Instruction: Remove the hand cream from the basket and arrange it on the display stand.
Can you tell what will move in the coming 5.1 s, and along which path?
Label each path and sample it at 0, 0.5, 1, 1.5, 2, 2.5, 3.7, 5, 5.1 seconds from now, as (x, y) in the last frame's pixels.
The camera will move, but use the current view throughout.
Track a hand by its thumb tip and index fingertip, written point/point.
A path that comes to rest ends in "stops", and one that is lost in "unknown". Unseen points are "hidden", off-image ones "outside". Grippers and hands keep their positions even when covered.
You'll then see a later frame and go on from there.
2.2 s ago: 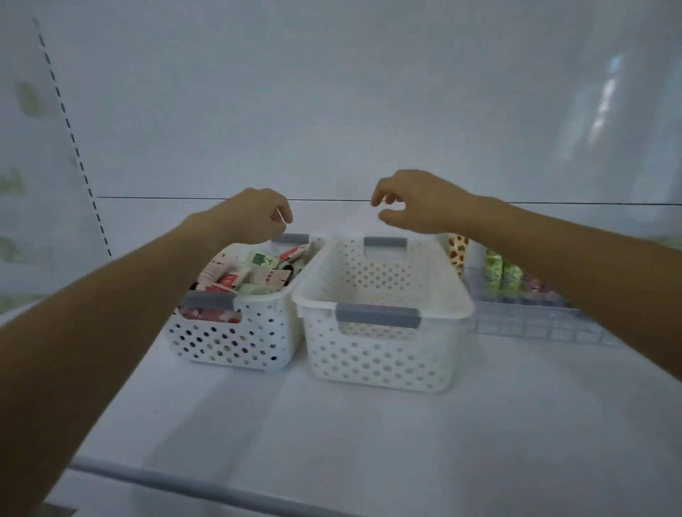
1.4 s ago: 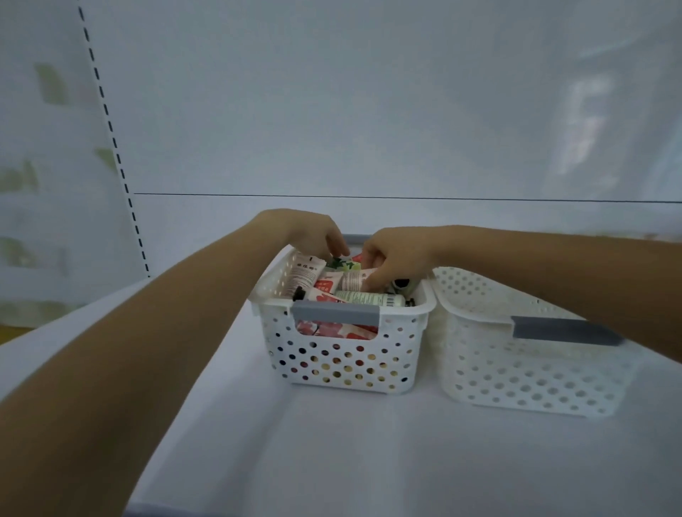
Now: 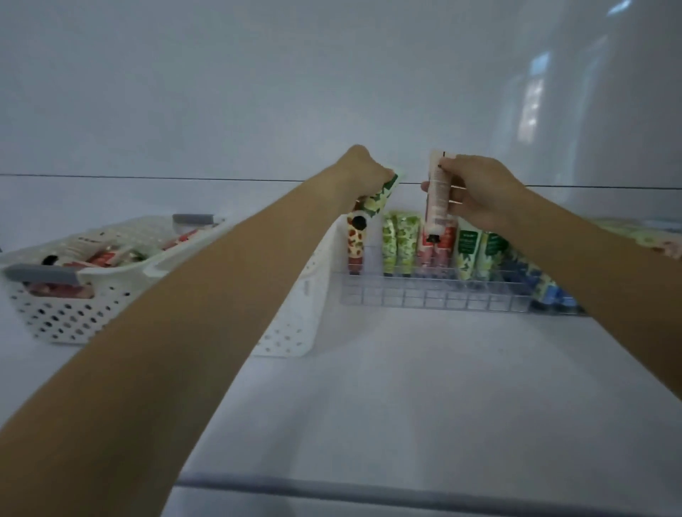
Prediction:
pale green hand cream tube with dark green label: (375, 199) (368, 251) (374, 264) (376, 265) (382, 263) (462, 219) (522, 237) hidden hidden
pink hand cream tube with red label: (437, 197) (437, 204) (437, 232) (438, 229) (431, 246) stops
left hand: (391, 172)/(383, 181) (362, 241)/(351, 225) (373, 248)/(359, 236) (376, 249)/(362, 237) (379, 248)/(366, 233) (435, 250)/(435, 241) (455, 286)/(453, 272) (273, 151)/(275, 147) (212, 161)/(217, 155)
right hand: (440, 163)/(433, 168) (420, 174)/(412, 175) (440, 185)/(433, 186) (450, 182)/(443, 183) (428, 189)/(420, 183) (461, 188)/(456, 182) (510, 211)/(509, 205) (360, 196)/(352, 189) (313, 186)/(307, 180)

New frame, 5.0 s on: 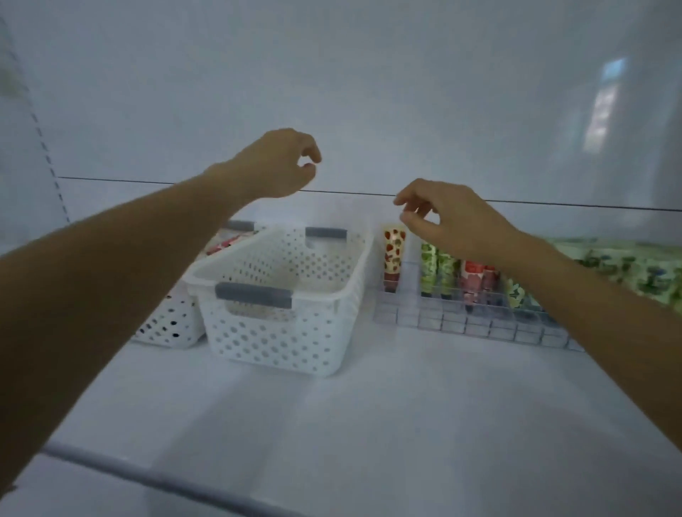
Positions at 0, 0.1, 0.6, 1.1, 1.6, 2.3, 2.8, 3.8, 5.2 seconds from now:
pink hand cream tube with red label: hidden hidden (144, 248) (136, 249) (164, 199) (316, 186) (489, 233) (483, 288) (497, 309)
pale green hand cream tube with dark green label: hidden hidden (197, 259) (217, 265) (233, 201) (396, 186) (556, 230) (536, 267) (532, 281)
left hand: (313, 163)/(316, 159) (254, 172)/(261, 166) (172, 235)/(171, 227) (166, 245)/(168, 229) (185, 167)/(172, 155) (329, 153)/(316, 142) (503, 197)/(494, 183) (460, 256)/(463, 246) (502, 269)/(469, 250)
right hand: (398, 212)/(391, 203) (350, 200)/(345, 194) (207, 219)/(212, 222) (184, 262)/(197, 249) (218, 214)/(228, 210) (385, 176)/(375, 177) (545, 218)/(553, 214) (532, 256)/(547, 241) (483, 313)/(486, 277)

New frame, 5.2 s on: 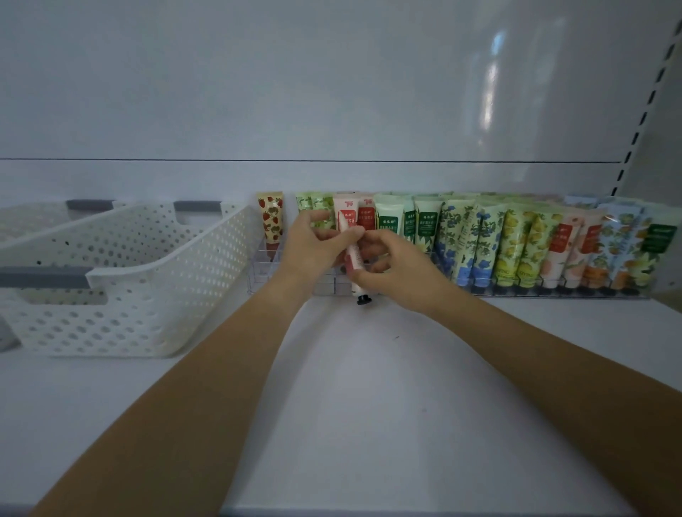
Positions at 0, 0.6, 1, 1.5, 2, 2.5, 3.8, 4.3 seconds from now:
pink hand cream tube with red label: (356, 264) (392, 233) (381, 190) (367, 229) stops
pink hand cream tube with red label: hidden hidden hidden hidden hidden hidden (100, 227) (69, 192)
pale green hand cream tube with dark green label: hidden hidden hidden hidden hidden hidden (77, 235) (85, 179)
left hand: (360, 226)/(333, 210) (328, 244)/(333, 237) (325, 256)/(324, 248) (330, 256)/(323, 250) (326, 197)/(327, 195) (185, 113)/(206, 114) (70, 237)/(95, 230) (63, 199)/(68, 197)
right hand: (343, 270)/(349, 235) (387, 228)/(384, 219) (376, 174)/(387, 133) (366, 200)/(360, 197) (370, 155)/(358, 157) (294, 125)/(284, 127) (68, 254)/(94, 244) (112, 161)/(106, 163)

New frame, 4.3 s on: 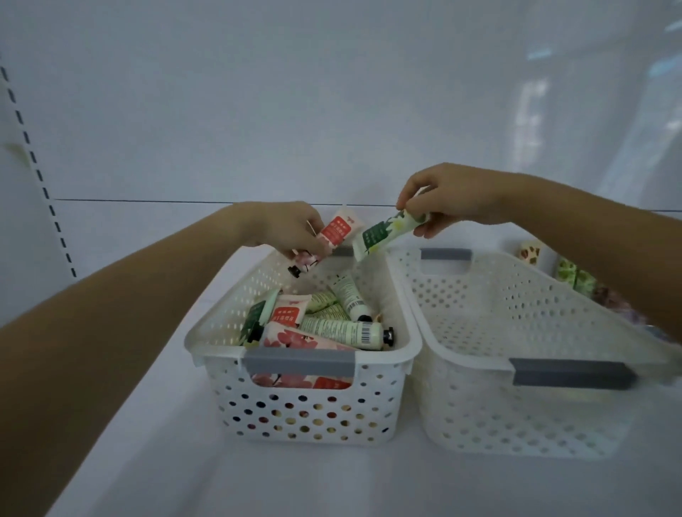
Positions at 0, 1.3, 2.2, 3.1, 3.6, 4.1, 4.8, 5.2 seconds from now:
pink hand cream tube with red label: (325, 240) (633, 281) (616, 294) outside (649, 296) stops
pale green hand cream tube with dark green label: (386, 231) outside outside outside stops
left hand: (330, 249)/(326, 245) (657, 276)/(639, 255) (644, 300)/(629, 265) (615, 316)/(589, 296) (607, 319)/(577, 308) (592, 188)/(565, 172) (309, 254)/(312, 235) (309, 304)/(313, 290)
right hand: (403, 212)/(398, 214) outside outside outside (664, 310)/(676, 244) (650, 254)/(634, 206) (386, 268)/(361, 246) (362, 281)/(356, 272)

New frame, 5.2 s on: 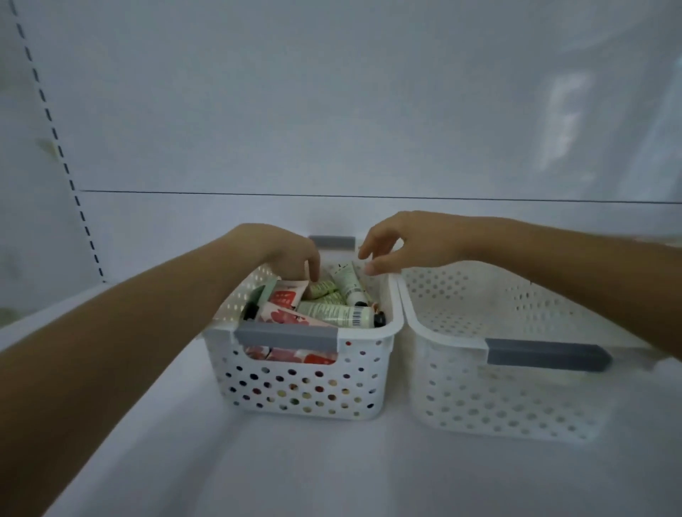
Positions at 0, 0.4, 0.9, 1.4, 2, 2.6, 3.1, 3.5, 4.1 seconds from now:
lime green floral hand cream tube: (322, 288) (311, 240) (299, 168) (504, 161) outside (626, 277) (599, 252) (591, 273) (587, 291)
pale green hand cream tube with dark green label: (348, 284) (349, 288) (381, 206) (619, 192) outside outside outside stops
left hand: (310, 291)/(316, 279) (304, 232)/(308, 215) (294, 155)/(305, 175) (482, 156)/(481, 159) (659, 224)/(632, 226) (616, 271)/(576, 254) (589, 250)/(563, 236) (583, 276)/(566, 261) (572, 186)/(542, 166)
right hand: (358, 269)/(354, 261) (327, 296)/(354, 290) (376, 200)/(372, 215) (581, 162)/(566, 182) outside outside outside outside/(648, 325) outside/(661, 290)

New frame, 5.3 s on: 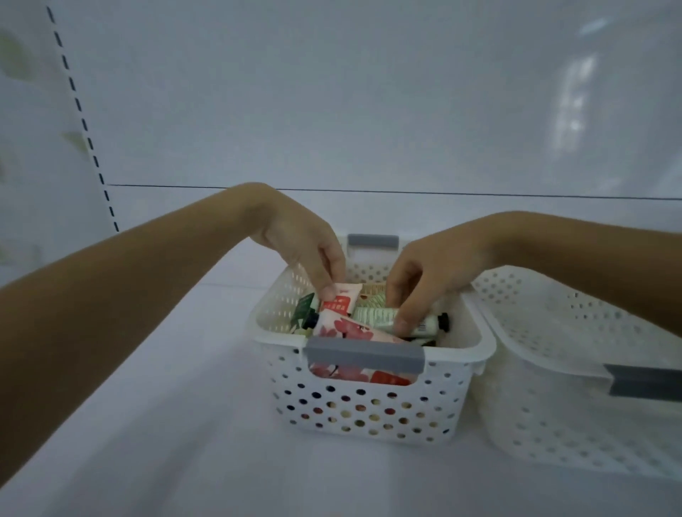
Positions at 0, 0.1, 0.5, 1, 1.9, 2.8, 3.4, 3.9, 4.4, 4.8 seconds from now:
pink hand cream tube with red label: hidden (337, 292) (382, 193) (602, 176) outside outside outside outside outside hidden
pale green hand cream tube with dark green label: (396, 321) (383, 299) (448, 211) outside outside outside outside outside outside hidden
right hand: (392, 329)/(395, 329) (387, 305)/(383, 300) (449, 202)/(445, 213) outside/(664, 199) outside outside outside outside outside (566, 219)/(533, 185)

